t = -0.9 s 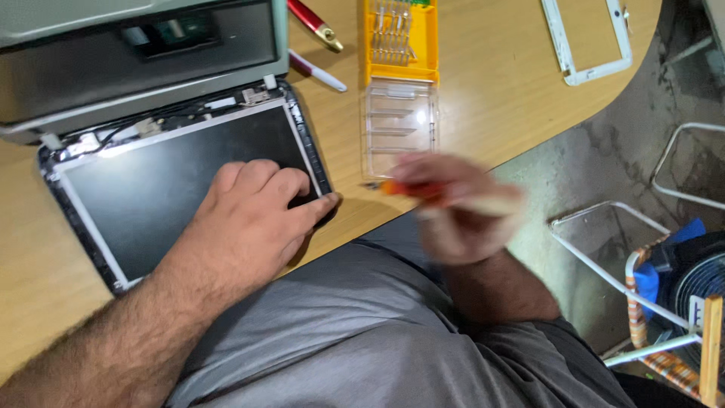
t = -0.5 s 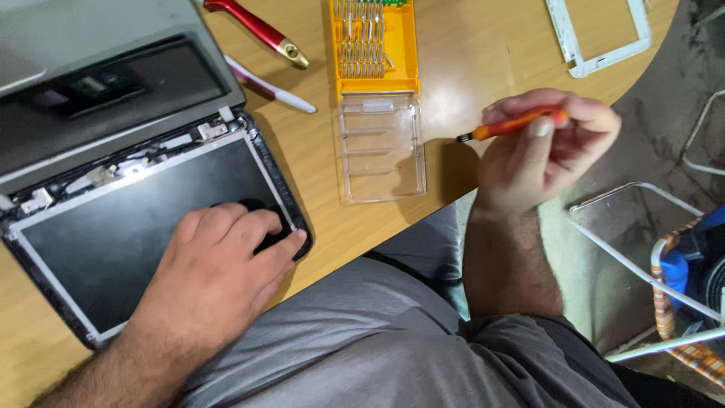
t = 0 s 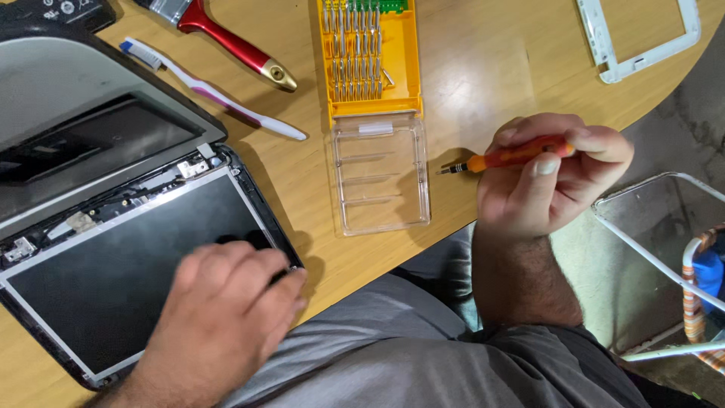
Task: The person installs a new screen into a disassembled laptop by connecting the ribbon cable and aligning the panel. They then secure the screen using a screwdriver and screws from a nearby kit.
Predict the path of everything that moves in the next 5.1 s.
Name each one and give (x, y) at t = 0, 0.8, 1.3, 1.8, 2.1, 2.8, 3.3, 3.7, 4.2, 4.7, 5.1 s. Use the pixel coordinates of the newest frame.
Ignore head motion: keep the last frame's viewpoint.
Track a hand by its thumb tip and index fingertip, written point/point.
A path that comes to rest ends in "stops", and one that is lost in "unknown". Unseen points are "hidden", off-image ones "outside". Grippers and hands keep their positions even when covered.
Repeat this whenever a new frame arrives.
orange and red screwdriver: (507, 156) (504, 163) (484, 153) (457, 167) (441, 179) (472, 152) (463, 157) (444, 159) (469, 143) (446, 202) (411, 231)
yellow screwdriver bit case with clear lid: (376, 113) (360, 106) (358, 121) stops
left hand: (305, 304)/(308, 275) (345, 299)/(343, 233) (340, 297)/(340, 243) (339, 296)/(342, 242) (338, 294)/(340, 240) (339, 291)/(341, 243) (341, 286)/(344, 245) (340, 283)/(343, 251) (337, 294)/(345, 253) (340, 306)/(359, 253) (345, 304)/(356, 240)
right hand: (553, 157)/(576, 144) (539, 162)/(560, 148) (512, 156)/(541, 140) (477, 175)/(508, 159) (455, 195)/(476, 176) (496, 160)/(533, 146) (490, 159)/(520, 146) (460, 165)/(493, 154) (496, 141)/(526, 118) (463, 204)/(501, 190) (431, 262)/(470, 225)

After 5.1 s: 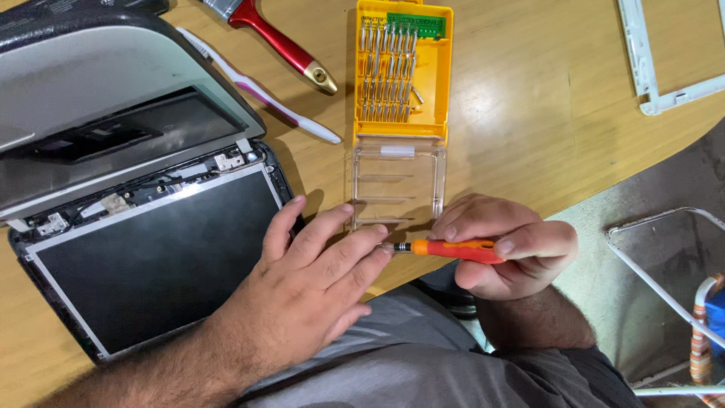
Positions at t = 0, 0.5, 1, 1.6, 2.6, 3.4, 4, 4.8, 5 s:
orange and red screwdriver: (446, 248) (460, 194) (387, 152) (438, 180) (233, 355) (199, 392) outside outside outside
left hand: (364, 312)/(385, 250) (362, 305)/(381, 252) (359, 315)/(375, 252) (357, 306)/(346, 247) (155, 382)/(151, 365) (176, 347)/(168, 347) (183, 341)/(178, 335) (183, 351)/(196, 350) (189, 348)/(204, 348)
right hand: (464, 282)/(509, 250) (466, 216)/(519, 193) (378, 159)/(398, 141) (462, 185)/(511, 150) (253, 398)/(311, 345) outside/(282, 404) outside outside outside

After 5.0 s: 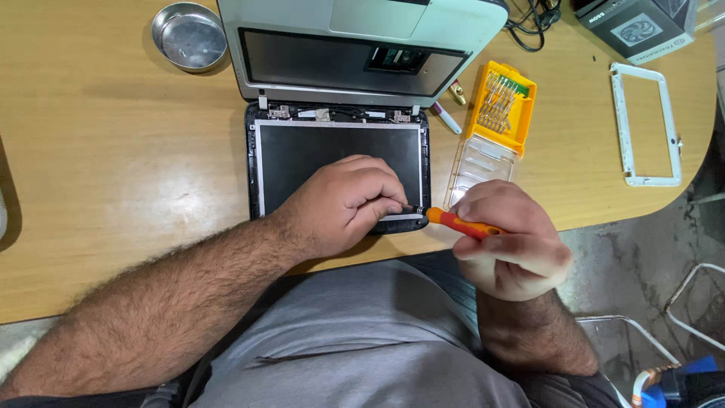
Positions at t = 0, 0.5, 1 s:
left hand: (399, 200)/(402, 208) (404, 207)/(402, 214) (396, 199)/(400, 189)
right hand: (459, 248)/(485, 249) (458, 239)/(484, 211) (467, 236)/(500, 209)

